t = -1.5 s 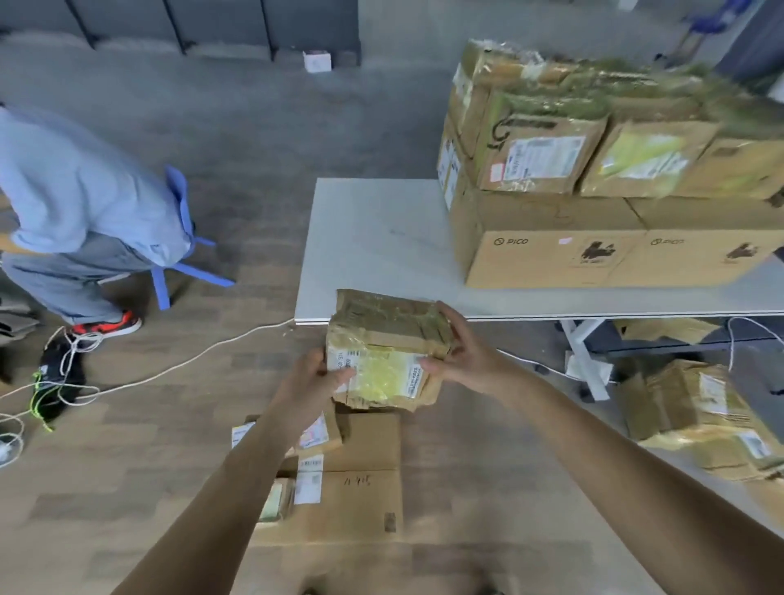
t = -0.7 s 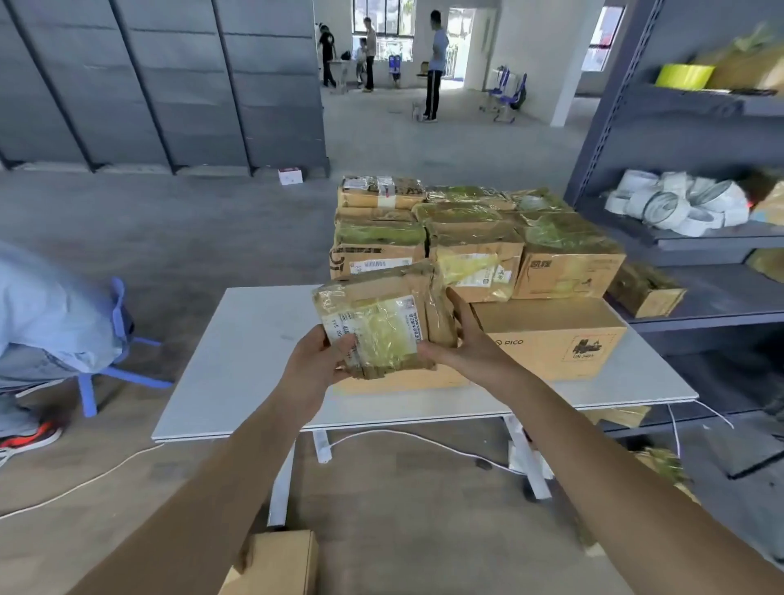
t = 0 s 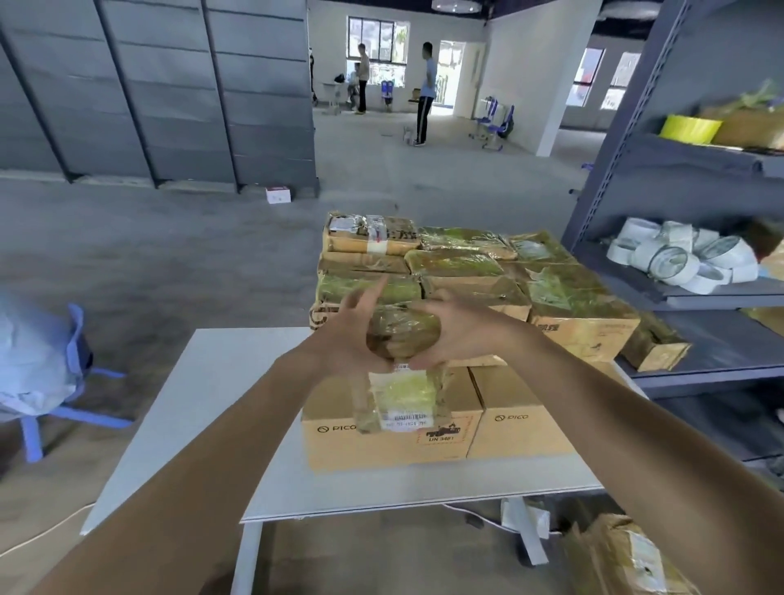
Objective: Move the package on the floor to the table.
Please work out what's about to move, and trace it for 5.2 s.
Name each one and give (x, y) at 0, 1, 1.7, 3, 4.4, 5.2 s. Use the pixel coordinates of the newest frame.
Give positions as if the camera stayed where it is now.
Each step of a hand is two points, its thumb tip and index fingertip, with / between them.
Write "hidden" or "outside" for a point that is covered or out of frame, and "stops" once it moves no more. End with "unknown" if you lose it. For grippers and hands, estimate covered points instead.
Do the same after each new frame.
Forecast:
crumpled parcel with yellow tape: (402, 368) (367, 366) (358, 363) (351, 372) (348, 365) (348, 365)
left hand: (390, 371)/(387, 276) (362, 347)/(349, 348) (318, 331)/(319, 356) (293, 348)/(299, 373) outside outside
right hand: (407, 369)/(406, 302) (411, 348)/(414, 354) (391, 333)/(398, 342) (417, 360)/(415, 373) outside outside

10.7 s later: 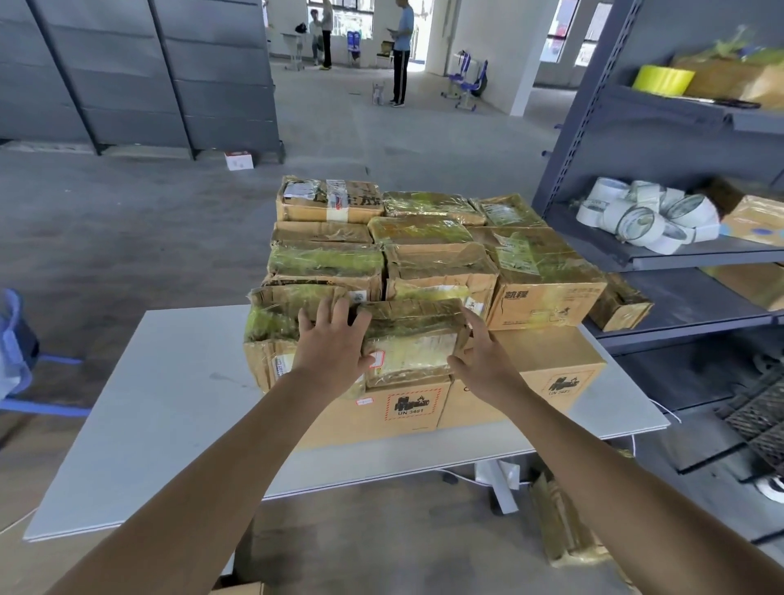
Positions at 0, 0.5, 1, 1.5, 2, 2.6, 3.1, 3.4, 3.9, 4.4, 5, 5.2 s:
brown box labeled 6131: outside outside outside outside outside outside outside outside outside outside outside (578, 488)
left hand: (375, 354)/(364, 310) (377, 389)/(371, 349) outside outside outside outside outside outside outside outside outside/(500, 593) (570, 534)/(513, 473)
right hand: (452, 355)/(463, 305) (455, 406)/(464, 355) outside/(401, 561) outside outside outside outside outside outside outside (633, 589)/(617, 528) (615, 463)/(625, 416)

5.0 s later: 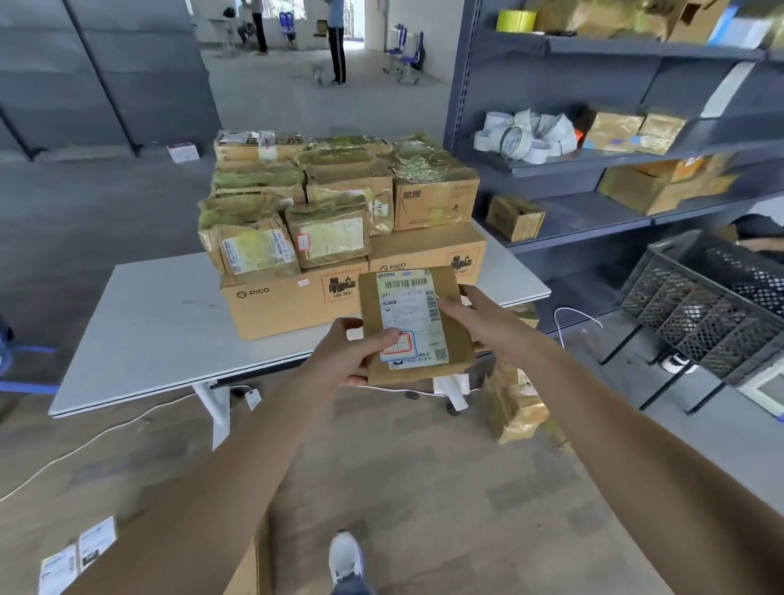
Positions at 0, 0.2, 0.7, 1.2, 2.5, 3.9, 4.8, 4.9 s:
brown box labeled 6131: (414, 324) (426, 277) (427, 234) (402, 219) (396, 216) stops
left hand: (399, 333)/(372, 324) (412, 288)/(388, 277) (413, 245)/(396, 217) (364, 218)/(359, 205) (377, 212)/(376, 186) (416, 276)/(415, 243) (115, 486)/(119, 450) (74, 510)/(79, 471)
right hand: (437, 296)/(445, 288) (440, 250)/(457, 233) (430, 221)/(433, 195) (411, 218)/(406, 184) (410, 210)/(416, 184) (463, 262)/(476, 236) (189, 461)/(214, 421) (150, 487)/(177, 448)

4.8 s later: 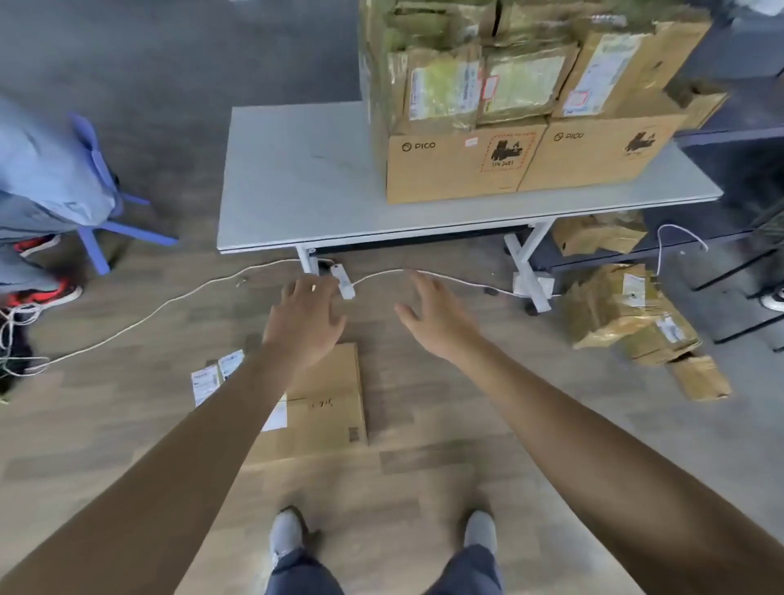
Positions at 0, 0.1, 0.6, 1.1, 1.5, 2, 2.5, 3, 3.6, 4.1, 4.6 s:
small box labeled 247: (233, 364) (233, 364) (233, 364) (233, 364) (227, 382) (257, 387) (243, 354) (293, 273) (598, 218) (707, 129) (732, 54)
left hand: (338, 313)/(333, 282) (297, 328)/(292, 297) (244, 401)/(239, 380) (237, 402)/(228, 391) (237, 400)/(231, 392) (269, 403)/(271, 394) (262, 387)/(247, 383) (295, 281)/(305, 277) (563, 235)/(525, 186) (664, 157)/(631, 106) (704, 56)/(699, 20)
right hand: (397, 302)/(409, 271) (357, 320)/(370, 291) (288, 371)/(294, 351) (276, 389)/(278, 377) (255, 385)/(257, 378) (286, 389)/(298, 387) (280, 372)/(303, 359) (343, 298)/(367, 270) (600, 213)/(625, 148) (710, 122)/(706, 63) (713, 76)/(717, 25)

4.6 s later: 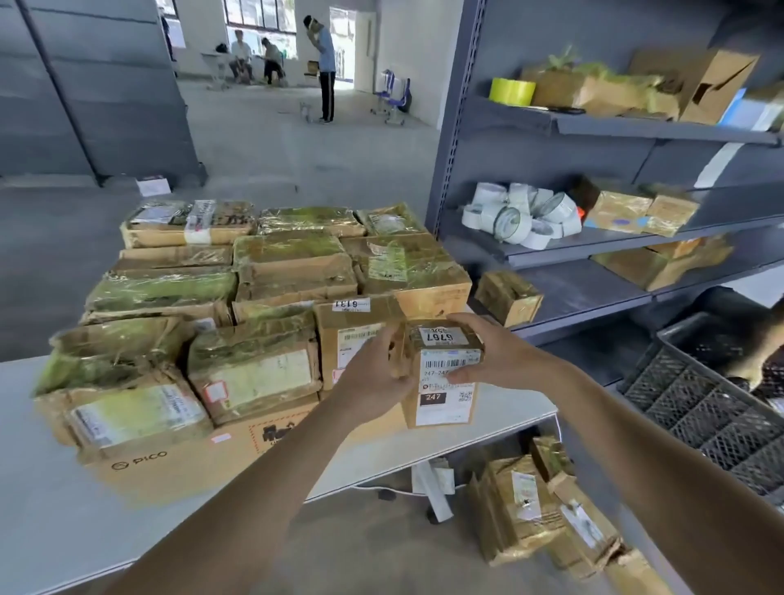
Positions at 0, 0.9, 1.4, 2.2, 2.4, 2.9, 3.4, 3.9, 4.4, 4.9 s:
small box labeled 247: (442, 372) (425, 328) (421, 329) (422, 330) (425, 330) (419, 331) (419, 331) (419, 331) hidden hidden
left hand: (420, 369)/(412, 326) (387, 333)/(389, 305) (385, 334)/(389, 307) (392, 335)/(398, 312) (395, 339)/(405, 310) (393, 382)/(402, 355) outside/(283, 585) outside unknown
right hand: (445, 376)/(445, 315) (435, 324)/(434, 289) (439, 348)/(438, 327) (445, 361)/(435, 337) (448, 359)/(443, 339) (444, 392)/(446, 375) (358, 554)/(342, 525) outside unknown

